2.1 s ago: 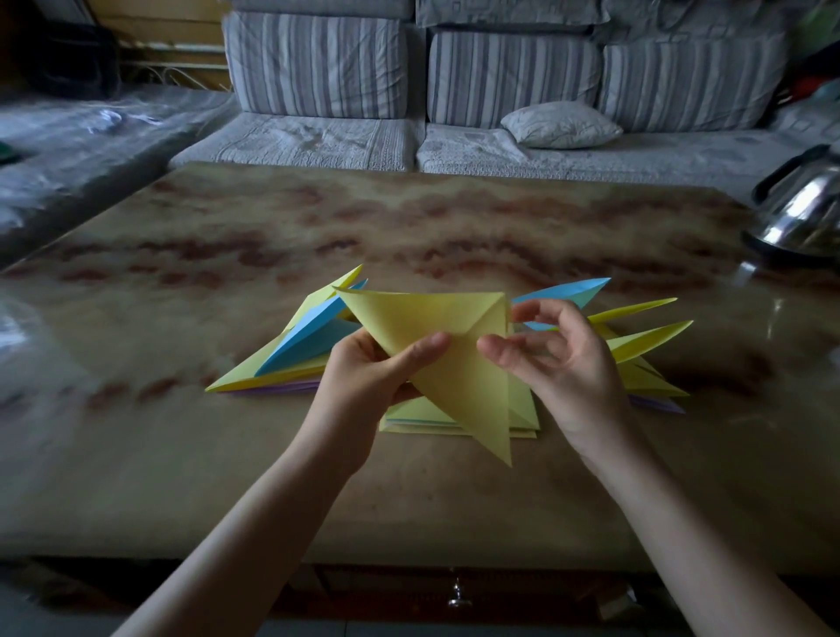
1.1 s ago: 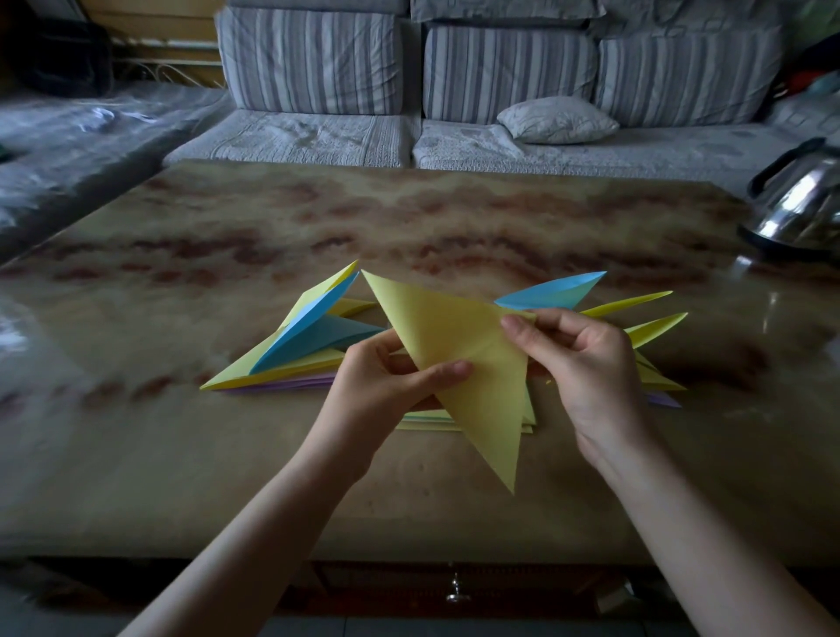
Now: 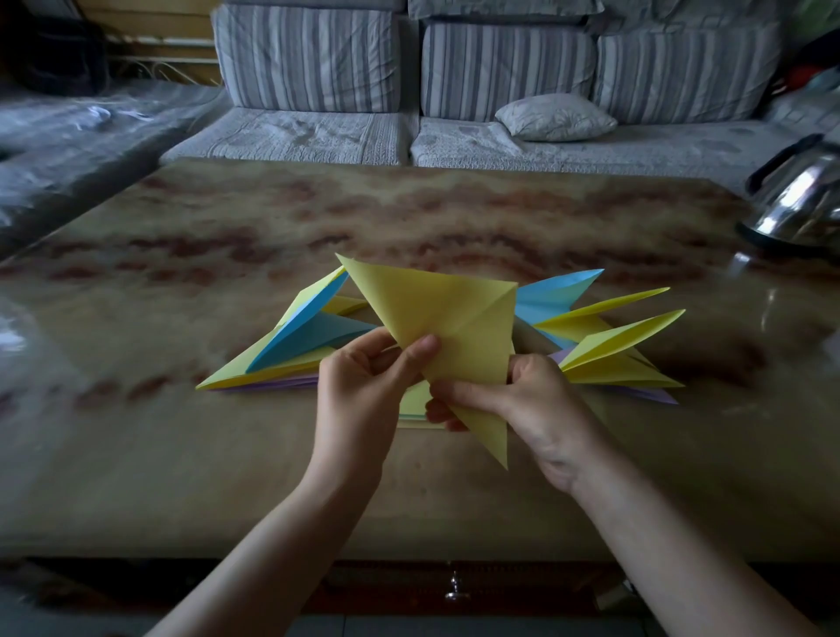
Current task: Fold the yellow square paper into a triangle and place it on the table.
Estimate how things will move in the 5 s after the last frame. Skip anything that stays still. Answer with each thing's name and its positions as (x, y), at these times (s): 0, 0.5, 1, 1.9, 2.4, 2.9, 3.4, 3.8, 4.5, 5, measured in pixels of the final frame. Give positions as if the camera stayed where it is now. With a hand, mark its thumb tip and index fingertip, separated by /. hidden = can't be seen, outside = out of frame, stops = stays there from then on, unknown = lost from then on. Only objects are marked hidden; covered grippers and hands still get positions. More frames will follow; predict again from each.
yellow square paper: (457, 334) (435, 317) (437, 323) (447, 353) (459, 363) (456, 333) (465, 354) (470, 319) (476, 334) (494, 383)
left hand: (435, 340)/(435, 323) (414, 325)/(414, 311) (416, 328)/(419, 316) (371, 298)/(385, 294) (319, 269)/(340, 261) (436, 349)/(436, 333) (438, 353)/(449, 347) (434, 328)/(465, 337) (449, 347)/(457, 335) (473, 365)/(478, 353)
right hand: (434, 390)/(430, 381) (443, 425)/(435, 374) (471, 398)/(437, 364) (442, 398)/(439, 377) (451, 401)/(452, 380) (461, 350)/(461, 359) (490, 375)/(470, 352) (496, 338)/(492, 360) (482, 346)/(484, 356) (515, 321)/(513, 306)

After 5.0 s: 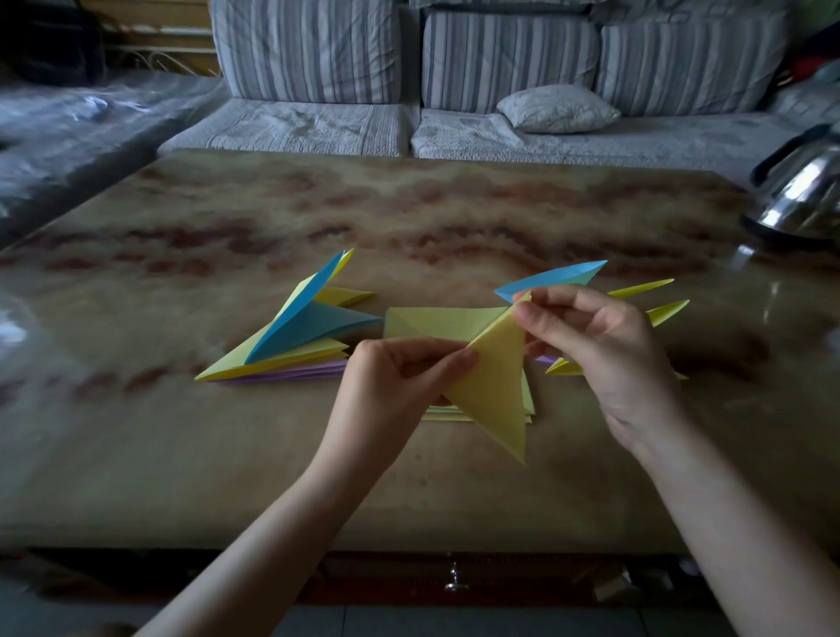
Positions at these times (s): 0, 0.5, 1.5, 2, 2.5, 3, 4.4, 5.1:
yellow square paper: (496, 374) (495, 382) (468, 362) (481, 398) (478, 393) (505, 419) (516, 387) (531, 399)
left hand: (475, 355)/(479, 344) (474, 352)/(478, 343) (459, 335)/(460, 334) (491, 361)/(487, 354) (475, 339)/(477, 339) (499, 363)/(500, 367) (467, 390)/(482, 390) (489, 356)/(485, 342)
right hand: (517, 311)/(515, 296) (522, 307)/(522, 299) (533, 304)/(527, 301) (481, 348)/(482, 346) (489, 335)/(493, 341) (471, 339)/(479, 354) (509, 326)/(513, 326) (509, 341)/(516, 343)

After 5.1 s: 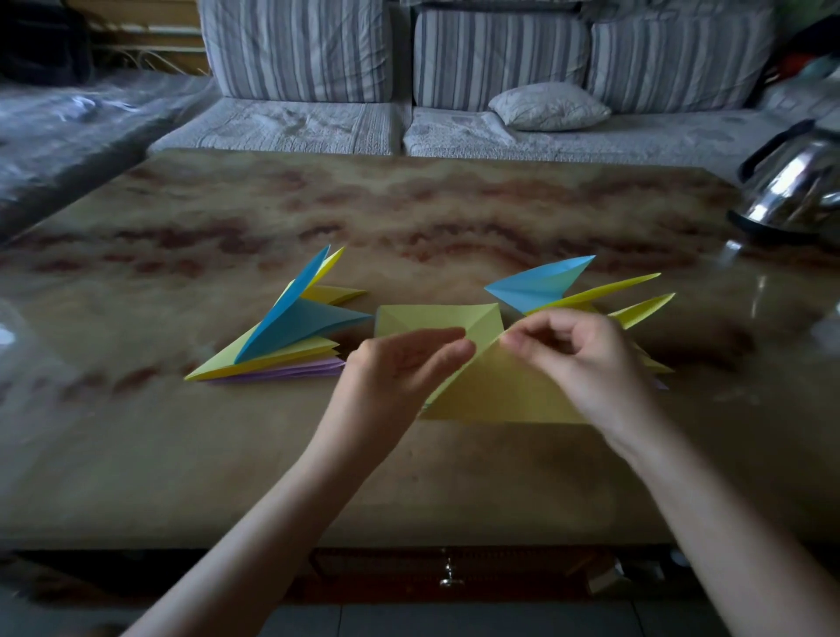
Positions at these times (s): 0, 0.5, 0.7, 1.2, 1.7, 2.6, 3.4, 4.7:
yellow square paper: (505, 389) (495, 395) (503, 384) (595, 382) (615, 388) stops
yellow square paper: (444, 322) (444, 322) (444, 322) (444, 322) (448, 354) (462, 288) (439, 330) (460, 340)
left hand: (476, 351)/(473, 338) (474, 354)/(472, 360) (463, 365)/(462, 366) (419, 371)/(419, 367) (440, 406)/(444, 369) (421, 342)/(350, 263) (423, 321)/(422, 318) (444, 344)/(446, 328)
right hand: (497, 336)/(504, 338) (484, 340)/(485, 346) (492, 331)/(497, 334) (578, 341)/(585, 344) (582, 325)/(587, 331) (522, 303)/(512, 294) (486, 325)/(506, 295) (503, 300)/(503, 296)

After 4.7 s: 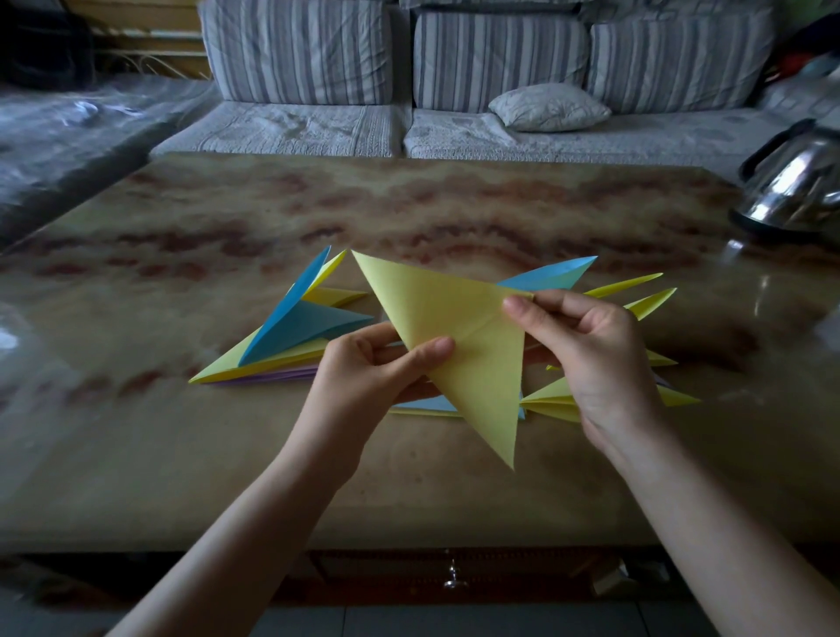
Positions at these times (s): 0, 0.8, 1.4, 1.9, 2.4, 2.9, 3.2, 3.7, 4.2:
yellow square paper: (466, 341) (445, 316) (460, 322) (469, 328) (454, 317) (444, 312) (449, 311) (471, 322) (478, 326)
left hand: (448, 346)/(450, 329) (427, 328)/(427, 309) (439, 336)/(439, 318) (441, 342)/(443, 324) (422, 327)/(425, 312) (414, 322)/(417, 309) (421, 323)/(421, 307) (447, 339)/(444, 318) (446, 338)/(452, 324)
right hand: (506, 301)/(506, 297) (443, 374)/(434, 368) (438, 379)/(427, 365) (437, 383)/(433, 368) (439, 393)/(436, 389) (441, 400)/(440, 403) (442, 395)/(440, 393) (517, 286)/(518, 280) (519, 281)/(526, 279)

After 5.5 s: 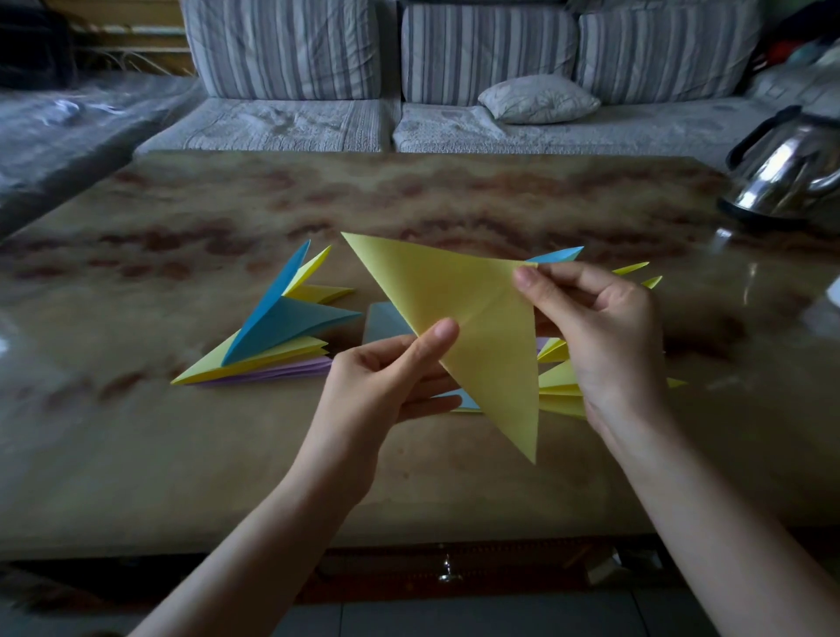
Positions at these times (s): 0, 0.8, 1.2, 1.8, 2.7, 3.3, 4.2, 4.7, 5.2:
yellow square paper: (472, 318) (433, 296) (428, 295) (422, 291) (428, 297) (436, 319) (462, 310) (441, 312) (443, 304)
left hand: (453, 331)/(469, 351) (423, 328)/(428, 342) (411, 323)/(422, 335) (408, 317)/(416, 334) (412, 319)/(418, 336) (386, 305)/(399, 304) (308, 268)/(331, 261) (408, 321)/(414, 311) (418, 332)/(436, 325)
right hand: (517, 267)/(522, 267) (426, 362)/(419, 373) (440, 377)/(420, 376) (433, 380)/(420, 383) (451, 344)/(426, 343) (426, 381)/(424, 368) (449, 367)/(449, 357) (508, 302)/(499, 278) (464, 353)/(460, 341)

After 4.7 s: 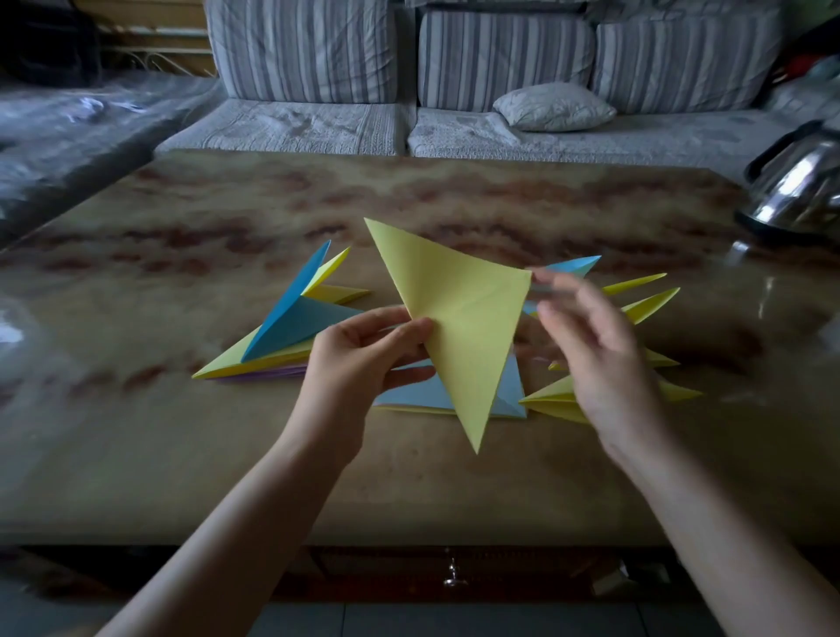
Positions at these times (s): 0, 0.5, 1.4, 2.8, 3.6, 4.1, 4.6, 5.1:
yellow square paper: (459, 317) (463, 309) (490, 350) (493, 373) (476, 355) (485, 401) (476, 397) (477, 386)
left hand: (427, 325)/(432, 315) (437, 335)/(454, 329) (456, 343)/(462, 327) (471, 346)/(473, 332) (452, 328)/(453, 317) (484, 357)/(484, 351) (465, 334)/(481, 340) (475, 353)/(472, 349)
right hand: (527, 309)/(519, 285) (483, 357)/(478, 346) (522, 312)/(519, 286) (529, 301)/(517, 299) (537, 297)/(526, 296) (486, 363)/(485, 356) (482, 362)/(483, 353) (490, 350)/(487, 339)

